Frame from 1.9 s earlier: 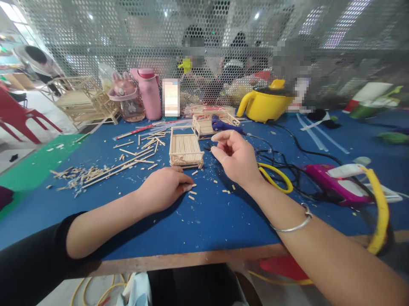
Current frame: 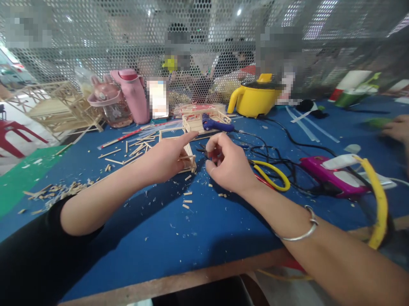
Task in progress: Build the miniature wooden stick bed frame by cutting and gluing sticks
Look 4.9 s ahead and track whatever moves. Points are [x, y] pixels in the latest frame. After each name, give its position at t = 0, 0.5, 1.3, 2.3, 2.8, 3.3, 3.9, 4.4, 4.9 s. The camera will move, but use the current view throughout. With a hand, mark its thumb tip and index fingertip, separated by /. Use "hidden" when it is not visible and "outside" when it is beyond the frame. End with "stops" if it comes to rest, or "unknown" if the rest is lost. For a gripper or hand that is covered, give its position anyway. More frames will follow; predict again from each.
left hand: [188, 161]/[198, 132] [190, 161]/[198, 130] [188, 162]/[199, 129] [185, 159]/[199, 130] [182, 156]/[198, 134] [177, 158]/[192, 132] [177, 160]/[190, 133] [181, 160]/[195, 135] [191, 161]/[202, 130]
right hand: [209, 163]/[204, 154] [196, 165]/[191, 163] [195, 165]/[190, 163] [201, 166]/[191, 159] [208, 169]/[189, 150] [210, 166]/[192, 146] [211, 163]/[195, 145] [196, 171]/[192, 162] [195, 169]/[194, 165]

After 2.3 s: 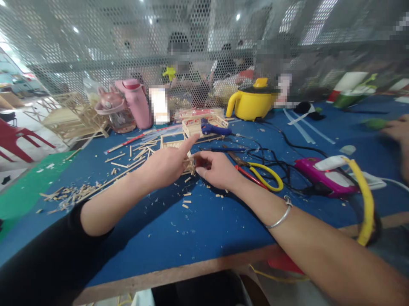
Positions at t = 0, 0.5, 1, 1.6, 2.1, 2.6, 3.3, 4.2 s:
left hand: [185, 163]/[197, 135] [182, 160]/[196, 140] [177, 161]/[190, 138] [177, 164]/[189, 139] [181, 163]/[193, 141] [190, 165]/[200, 136] [188, 166]/[197, 136] [145, 162]/[150, 147]
right hand: [199, 169]/[190, 162] [206, 172]/[188, 154] [208, 169]/[191, 151] [209, 166]/[194, 149] [195, 174]/[191, 165] [194, 172]/[193, 168] [194, 170]/[192, 169] [188, 169]/[190, 168]

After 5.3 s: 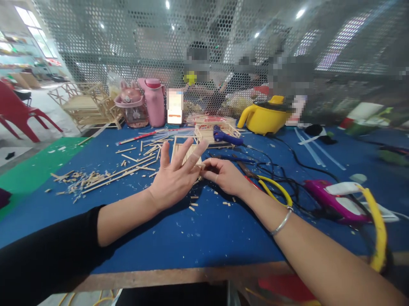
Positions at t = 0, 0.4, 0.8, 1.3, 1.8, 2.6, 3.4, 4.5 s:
blue hot glue gun: [226, 137] [226, 137] [226, 133] [269, 183] [234, 195] [233, 196] [232, 133] [225, 136]
left hand: [196, 172]/[198, 169] [170, 183]/[175, 183] [168, 172]/[173, 174] [166, 170]/[172, 172] [167, 169]/[171, 172] [167, 170]/[172, 171] [168, 172]/[173, 172] [178, 181]/[181, 180]
right hand: [200, 173]/[199, 171] [233, 141]/[231, 134] [229, 137]/[227, 132] [252, 188]/[247, 170] [229, 200]/[223, 179] [232, 203]/[225, 182] [236, 138]/[233, 129] [232, 140]/[226, 123]

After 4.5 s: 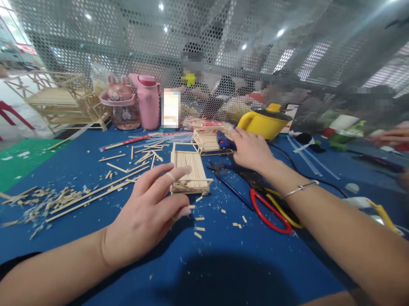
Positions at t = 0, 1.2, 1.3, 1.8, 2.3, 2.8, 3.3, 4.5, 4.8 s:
blue hot glue gun: [228, 143] [235, 146] stops
left hand: [182, 204]/[186, 202] [201, 188]/[206, 189] [202, 188]/[203, 189] [201, 188]/[205, 187] [200, 189]/[212, 184] [200, 185]/[222, 162] [203, 181]/[218, 157] [193, 182]/[215, 162] [198, 187]/[219, 161]
right hand: [236, 148]/[229, 129] [211, 197]/[206, 186] [210, 195]/[205, 186] [211, 193]/[206, 176] [212, 185]/[209, 161] [210, 188]/[209, 158] [211, 189]/[211, 152] [220, 191]/[212, 174] [233, 179]/[230, 175]

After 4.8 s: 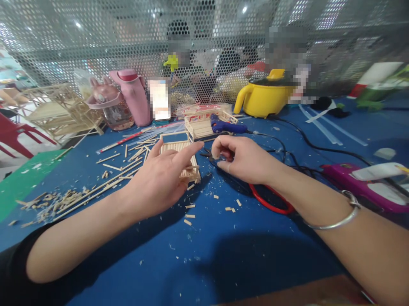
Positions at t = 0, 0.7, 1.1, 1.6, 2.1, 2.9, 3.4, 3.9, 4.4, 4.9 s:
left hand: [182, 176]/[201, 146] [180, 175]/[199, 148] [182, 176]/[203, 146] [181, 175]/[202, 148] [183, 173]/[200, 145] [178, 177]/[201, 146] [124, 172]/[121, 151] [134, 183]/[138, 172] [133, 184]/[139, 172] [146, 202]/[153, 191]
right hand: [222, 163]/[217, 159] [212, 150]/[214, 160] [214, 173]/[196, 146] [194, 178]/[193, 129] [194, 176]/[193, 129] [212, 172]/[199, 127] [253, 108]/[265, 91] [325, 161]/[311, 169] [220, 239]/[209, 221] [189, 225]/[186, 214]

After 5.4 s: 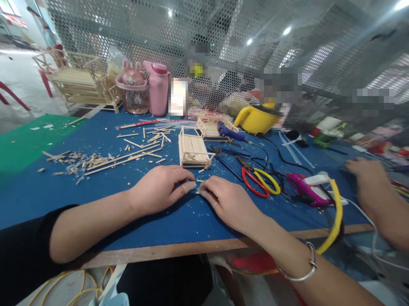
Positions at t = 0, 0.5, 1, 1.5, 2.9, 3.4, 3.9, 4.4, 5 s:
short wooden stick piece: [198, 192] [201, 190] [205, 184] [209, 158] hidden hidden hidden hidden hidden
left hand: [192, 184]/[194, 183] [198, 190]/[201, 199] [205, 183]/[202, 201] [198, 160]/[207, 130] [202, 155]/[218, 131] [205, 155]/[219, 129] [203, 155]/[221, 128] stops
right hand: [203, 189]/[202, 193] [210, 183]/[209, 191] [208, 183]/[205, 181] [217, 158]/[213, 157] [226, 156]/[226, 135] [210, 163]/[214, 139] [210, 162]/[213, 138] [208, 158]/[211, 138] [208, 158]/[210, 138]

